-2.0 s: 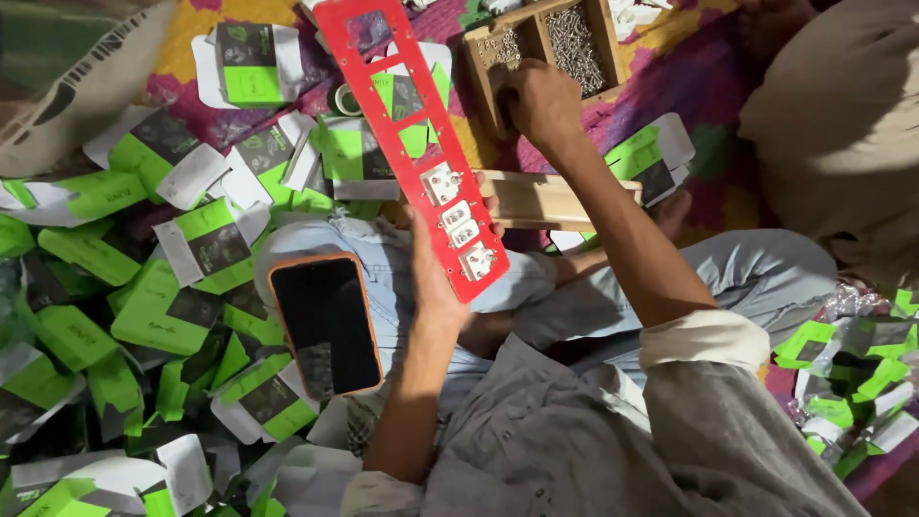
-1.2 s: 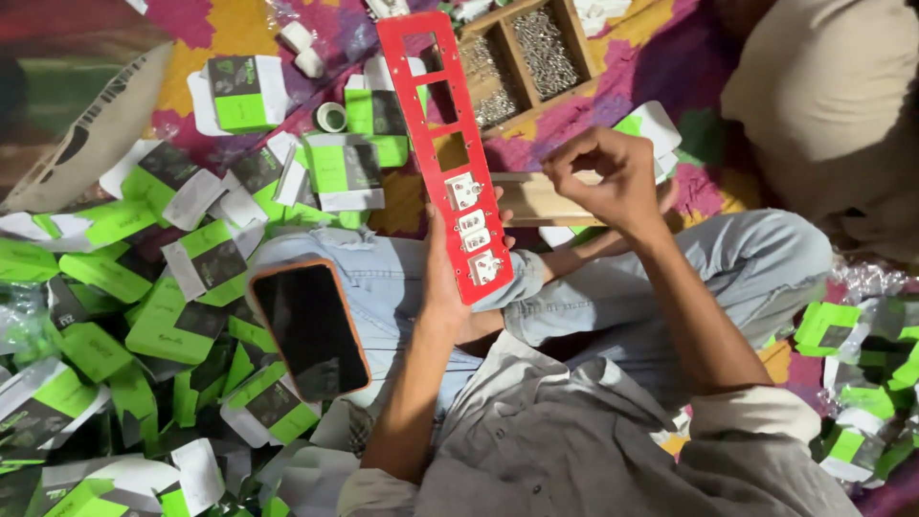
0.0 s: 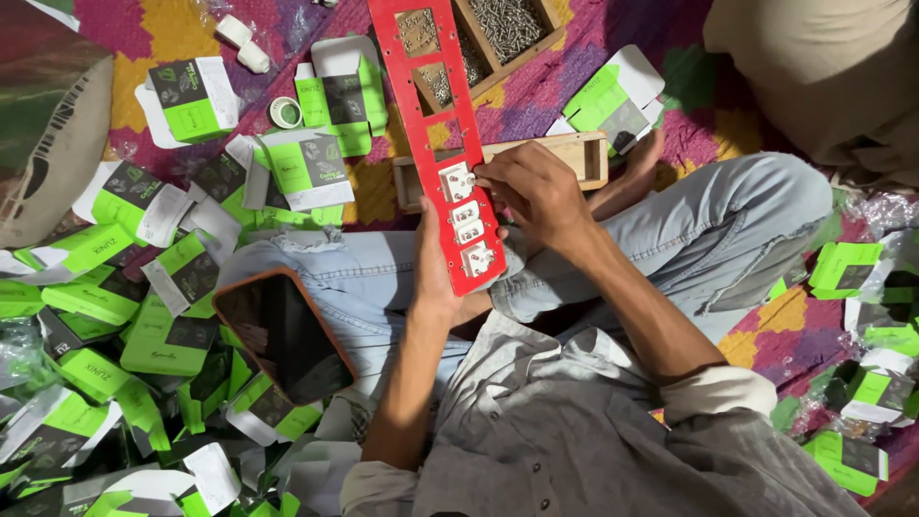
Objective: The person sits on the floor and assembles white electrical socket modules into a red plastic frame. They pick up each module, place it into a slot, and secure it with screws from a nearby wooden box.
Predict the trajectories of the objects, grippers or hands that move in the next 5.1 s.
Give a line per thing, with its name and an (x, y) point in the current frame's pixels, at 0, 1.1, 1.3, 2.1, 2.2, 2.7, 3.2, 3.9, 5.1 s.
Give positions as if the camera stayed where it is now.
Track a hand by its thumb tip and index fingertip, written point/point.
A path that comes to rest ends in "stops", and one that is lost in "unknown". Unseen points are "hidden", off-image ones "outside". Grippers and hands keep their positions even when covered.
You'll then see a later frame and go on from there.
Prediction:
red plastic switchboard frame: (438, 136) (423, 138) (419, 137) (417, 138) (417, 138) (417, 139) (426, 140) (401, 171) (409, 163)
left hand: (418, 200)/(474, 189) (401, 199)/(474, 184) (397, 202)/(469, 180) (396, 201)/(471, 180) (395, 202)/(470, 181) (396, 204)/(469, 182) (446, 206)/(415, 182) (433, 196)/(423, 183) (442, 196)/(430, 186)
right hand: (488, 186)/(482, 166) (476, 210)/(470, 176) (477, 210)/(476, 180) (475, 217)/(474, 189) (475, 214)/(480, 187) (474, 219)/(483, 194) (471, 219)/(459, 165) (515, 21)/(511, 14) (500, 176)/(499, 168)

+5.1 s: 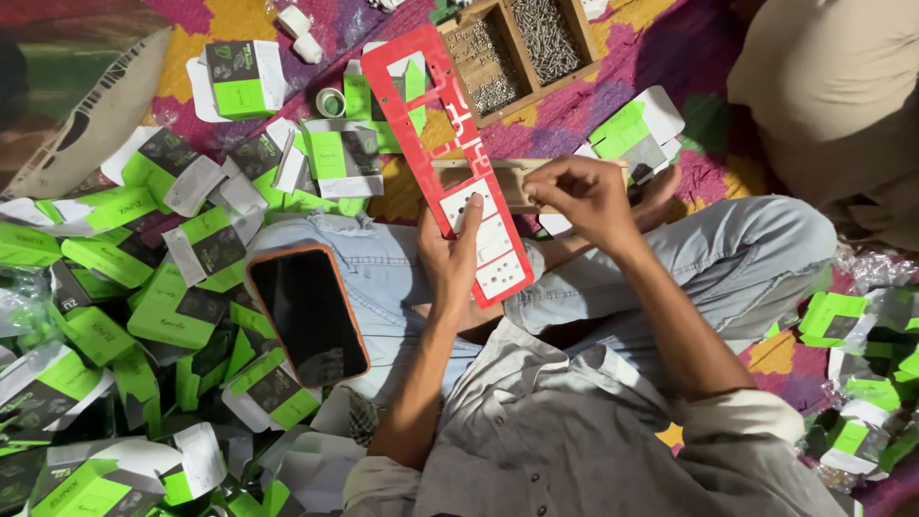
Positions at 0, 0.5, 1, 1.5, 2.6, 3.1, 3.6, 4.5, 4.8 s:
red plastic switchboard frame: (448, 165) (471, 159) (485, 159) (481, 158) (538, 204) (616, 273) (426, 180) (432, 174) (432, 174)
left hand: (476, 201)/(464, 191) (498, 208)/(485, 192) (502, 214)/(495, 198) (502, 211)/(494, 195) (570, 284)/(560, 201) (597, 327)/(599, 247) (389, 190)/(443, 156) (400, 190)/(460, 154) (397, 188)/(456, 153)
right hand: (532, 189)/(532, 182) (518, 207)/(519, 198) (515, 208)/(521, 180) (515, 208)/(513, 185) (584, 203)/(575, 212) (634, 181)/(607, 197) (496, 89)/(485, 76) (500, 91)/(493, 96) (515, 88)/(516, 89)

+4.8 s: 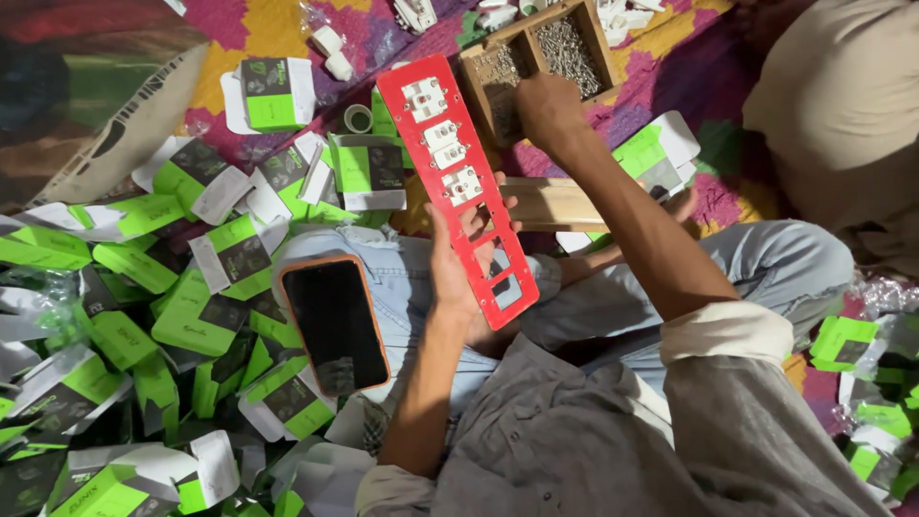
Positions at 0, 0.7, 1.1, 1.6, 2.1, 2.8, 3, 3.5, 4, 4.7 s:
red plastic switchboard frame: (458, 192) (460, 192) (466, 193) (491, 202) (501, 207) stops
left hand: (424, 205)/(481, 173) (427, 205)/(482, 172) (434, 204)/(491, 176) (461, 208)/(505, 190) (467, 211)/(517, 201) (469, 212)/(515, 197) (469, 211)/(519, 198) (467, 212)/(522, 204) (469, 213)/(516, 201) (471, 214)/(516, 198)
right hand: (535, 110)/(535, 111) (526, 112)/(527, 109) (528, 117)/(526, 111) (544, 187)/(535, 180) (532, 201)/(528, 190) (536, 199)/(536, 188) (534, 200)/(537, 187) stops

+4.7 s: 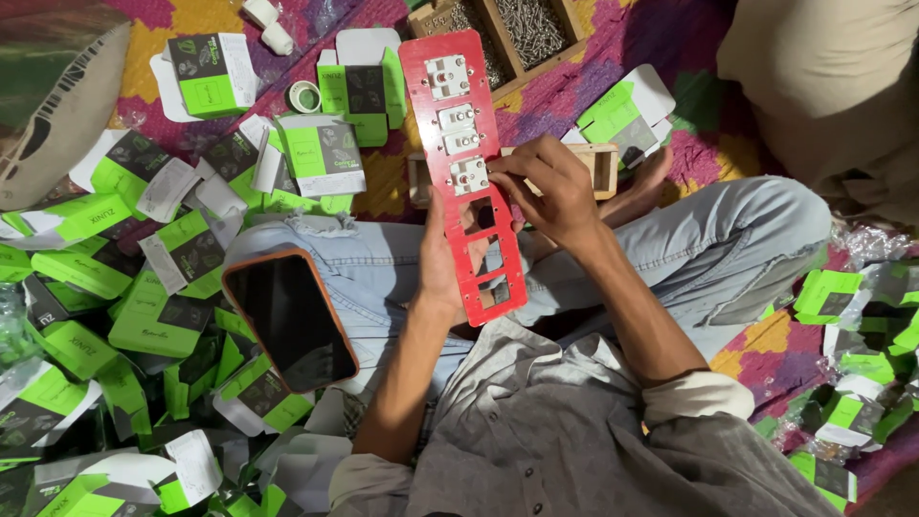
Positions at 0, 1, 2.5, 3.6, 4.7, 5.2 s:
left hand: (428, 190)/(477, 170) (415, 190)/(466, 166) (444, 197)/(473, 172) (412, 190)/(466, 164) stops
right hand: (494, 178)/(496, 163) (487, 196)/(487, 168) (495, 176)/(496, 162) (486, 194)/(487, 154) stops

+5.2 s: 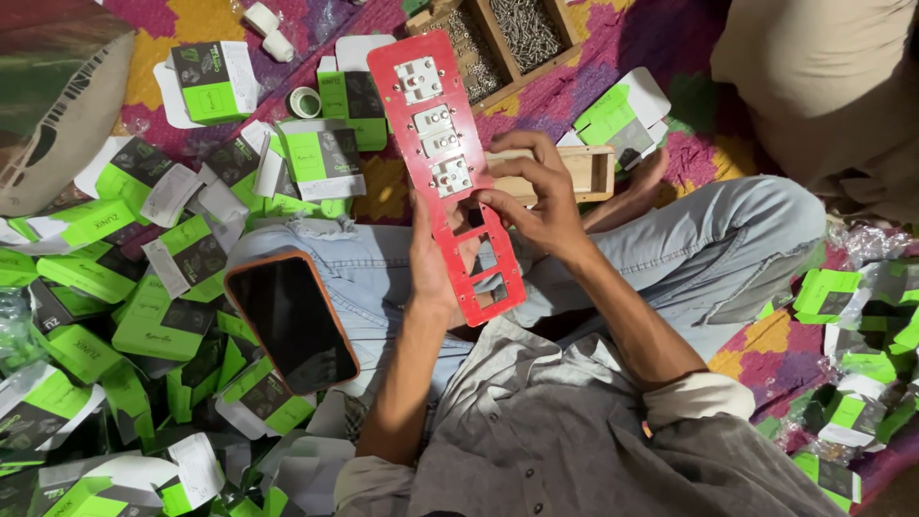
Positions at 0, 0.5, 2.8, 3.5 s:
red plastic switchboard frame: (448, 178) (455, 152) (459, 175) (453, 182)
left hand: (411, 193)/(457, 169) (457, 216)/(433, 169) (471, 195)/(459, 178) (460, 191)/(449, 175)
right hand: (481, 199)/(485, 170) (479, 227)/(482, 146) outside unknown

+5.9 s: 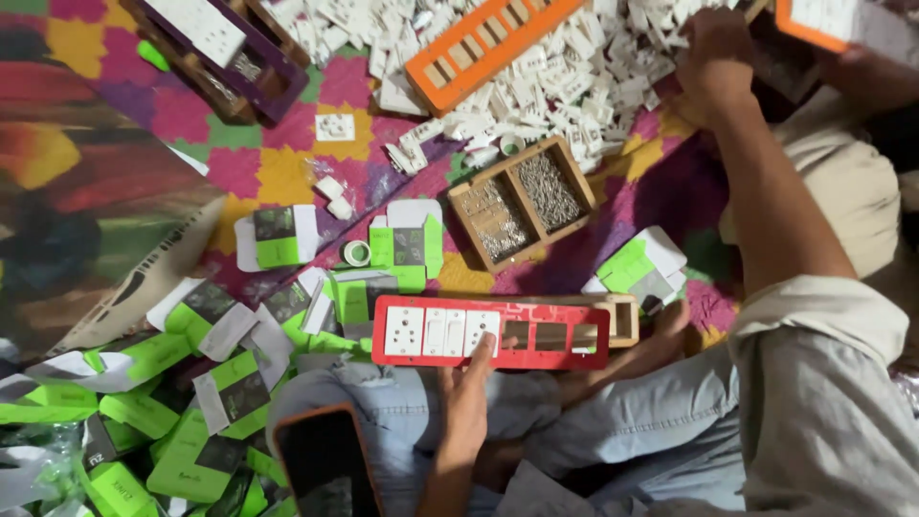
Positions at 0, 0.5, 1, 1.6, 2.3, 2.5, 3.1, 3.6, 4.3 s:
white socket module: hidden hidden (563, 137) (517, 341) (525, 346) (522, 338) (520, 348) (518, 351) (508, 339)
left hand: (488, 343)/(471, 322) (480, 357)/(464, 341) (470, 341)/(462, 323) (470, 337)/(471, 312) (476, 343)/(475, 314) (500, 351)/(491, 326) (510, 360)/(491, 331) (508, 365)/(489, 336) (502, 357)/(476, 331)

